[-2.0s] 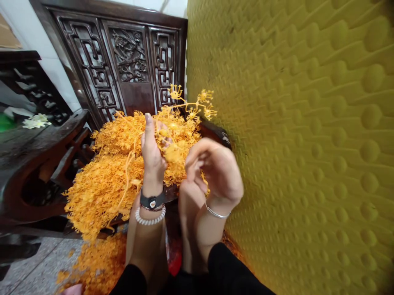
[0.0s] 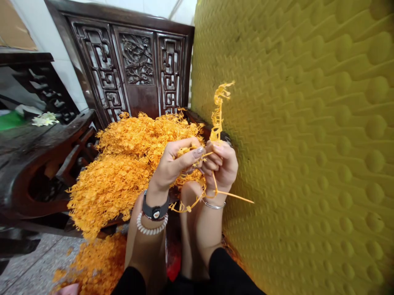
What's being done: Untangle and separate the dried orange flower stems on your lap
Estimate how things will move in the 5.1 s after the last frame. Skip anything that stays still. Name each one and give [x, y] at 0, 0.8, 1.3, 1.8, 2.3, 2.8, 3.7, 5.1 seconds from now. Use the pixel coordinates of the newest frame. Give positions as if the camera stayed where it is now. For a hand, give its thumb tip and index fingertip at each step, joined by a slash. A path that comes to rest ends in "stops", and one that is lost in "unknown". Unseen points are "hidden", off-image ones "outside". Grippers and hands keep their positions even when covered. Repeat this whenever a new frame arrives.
branched orange flower stem: [212, 156] [203, 148] [196, 149] [199, 153] [204, 155] [220, 184] [197, 181] [205, 194]
handful of orange flower heads: [188, 152] [136, 154] [163, 148] [168, 152] [180, 159] [168, 165] [169, 148] [172, 154]
left hand: [204, 150]/[195, 161] [137, 131]/[140, 124] [180, 145]/[181, 141] [186, 144]/[186, 148] [203, 159]/[199, 162] [172, 138]/[180, 165] [186, 133]/[187, 148] [180, 134]/[196, 126]
right hand: [214, 141]/[219, 162] [192, 143]/[201, 163] [184, 152]/[197, 171] [193, 150]/[178, 142] [205, 144]/[202, 165] [255, 132]/[239, 161] [196, 144]/[191, 161] [206, 154]/[217, 172]

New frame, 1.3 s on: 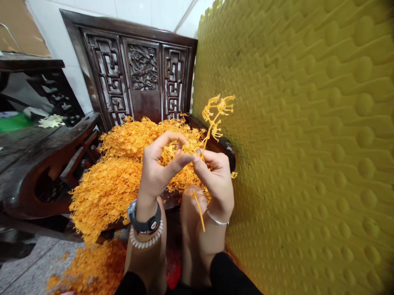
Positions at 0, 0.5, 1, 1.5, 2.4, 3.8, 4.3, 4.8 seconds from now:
branched orange flower stem: [202, 153] [205, 157] [209, 160] [224, 188] [203, 184] [211, 196] [203, 207] [205, 198]
handful of orange flower heads: [172, 152] [175, 156] [187, 162] [177, 168] [177, 152] [181, 158] [189, 157] [173, 162]
left hand: [189, 149]/[188, 146] [192, 148]/[192, 152] [208, 163]/[204, 166] [182, 143]/[187, 169] [193, 139]/[193, 152] [189, 140]/[202, 133] [206, 157]/[201, 165] [182, 154]/[186, 157]
right hand: [191, 156]/[202, 174] [199, 155]/[184, 147] [211, 149]/[207, 169] [257, 139]/[242, 166] [202, 149]/[197, 165] [212, 159]/[221, 175] unknown

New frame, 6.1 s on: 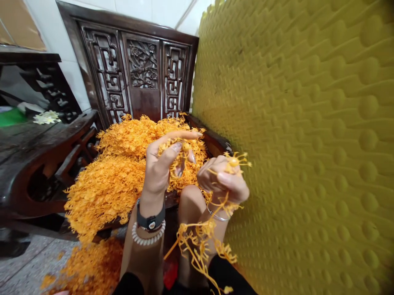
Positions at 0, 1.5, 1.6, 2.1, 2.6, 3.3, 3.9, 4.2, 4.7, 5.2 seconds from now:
branched orange flower stem: [215, 209] [201, 211] [202, 203] [201, 167] [210, 155] [213, 151] [209, 152] [201, 152] [205, 143] [209, 147]
handful of orange flower heads: [174, 154] [153, 156] [148, 154] [92, 161] [163, 178] hidden hidden hidden hidden hidden
left hand: [181, 142]/[194, 137] [145, 127]/[151, 147] [141, 128]/[148, 143] [7, 151]/[85, 161] [182, 181]/[192, 177] [205, 159]/[202, 158] [196, 147]/[186, 163] [193, 147]/[189, 149] [164, 128]/[174, 136] [210, 148]/[198, 164]
right hand: [217, 175]/[228, 186] [210, 162]/[211, 185] [211, 152]/[209, 175] [215, 143]/[217, 142] [227, 138]/[229, 140] [234, 138]/[233, 140] [205, 151]/[203, 149] [196, 154]/[197, 162] [206, 143]/[206, 152] [205, 141]/[204, 153]

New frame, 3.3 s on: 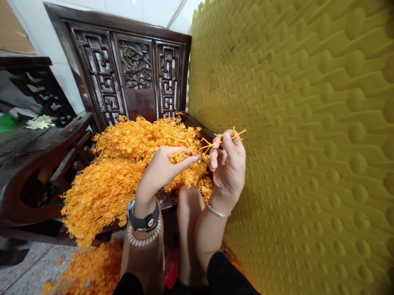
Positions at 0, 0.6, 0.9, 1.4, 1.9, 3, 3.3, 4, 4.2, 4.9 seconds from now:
branched orange flower stem: [206, 149] [203, 150] [195, 150] [197, 141] [201, 145] [207, 157] [209, 170] [180, 161] [171, 161] [175, 144]
left hand: [199, 158]/[196, 157] [190, 145]/[180, 162] [187, 146]/[183, 148] [155, 128]/[166, 136] [201, 146]/[191, 162] [211, 172]/[200, 171] [201, 176]/[195, 173] [185, 155]/[193, 154] [180, 153]/[182, 156] [157, 136]/[154, 143]
right hand: [226, 135]/[225, 137] [197, 149]/[196, 148] [189, 153]/[190, 160] [199, 141]/[199, 151] [197, 140]/[197, 151] [232, 150]/[235, 170] [237, 170]/[249, 190] [193, 155]/[202, 134] [186, 159]/[181, 147] [199, 143]/[196, 157]

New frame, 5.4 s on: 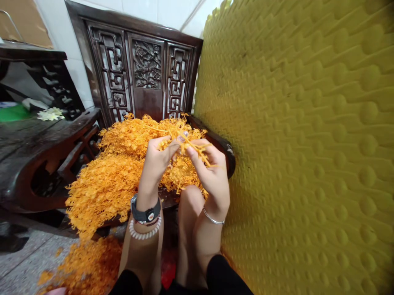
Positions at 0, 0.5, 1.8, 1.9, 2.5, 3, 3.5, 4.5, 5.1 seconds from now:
branched orange flower stem: [185, 141] [207, 139] [208, 145] [209, 137] [237, 141] [195, 138] [193, 144] [211, 143] [213, 145]
handful of orange flower heads: hidden hidden hidden hidden hidden [144, 161] [169, 150] [161, 156] [170, 152]
left hand: [184, 137]/[176, 151] [176, 137]/[176, 150] [188, 169]/[189, 164] [187, 175]/[191, 171] [189, 183]/[195, 174] [165, 172]/[165, 171] [188, 146]/[179, 154] [151, 127]/[159, 147] [182, 140]/[184, 152]
right hand: [190, 150]/[188, 151] [224, 137]/[216, 138] [205, 142]/[203, 143] [204, 140]/[206, 149] [234, 141]/[231, 134] [198, 141]/[196, 146] [194, 143]/[199, 160] [222, 134]/[217, 158] [239, 135]/[202, 143]

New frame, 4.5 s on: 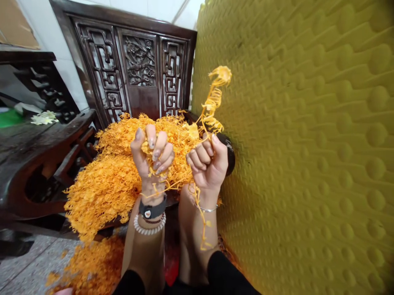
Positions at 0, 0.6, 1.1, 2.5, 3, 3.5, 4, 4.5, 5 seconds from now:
branched orange flower stem: [206, 139] [208, 141] [198, 139] [212, 147] [201, 147] [195, 144] [212, 143] [215, 141] [209, 140]
handful of orange flower heads: [153, 156] [161, 152] [181, 153] [183, 148] [180, 151] [178, 153] [184, 149] [190, 150] [186, 151]
left hand: [140, 126]/[151, 147] [173, 138]/[177, 151] [204, 148]/[202, 153] [192, 133]/[198, 125] [201, 147]/[194, 152] [173, 128]/[178, 154] [178, 129]/[191, 127] [201, 140]/[205, 142] [204, 141]/[201, 147]
right hand: [217, 130]/[213, 155] [235, 130]/[196, 140] [202, 136]/[191, 131] [211, 137]/[208, 140] [200, 135]/[202, 148] [215, 132]/[211, 156] [223, 130]/[215, 149] [217, 131]/[212, 139] [212, 139]/[209, 148]

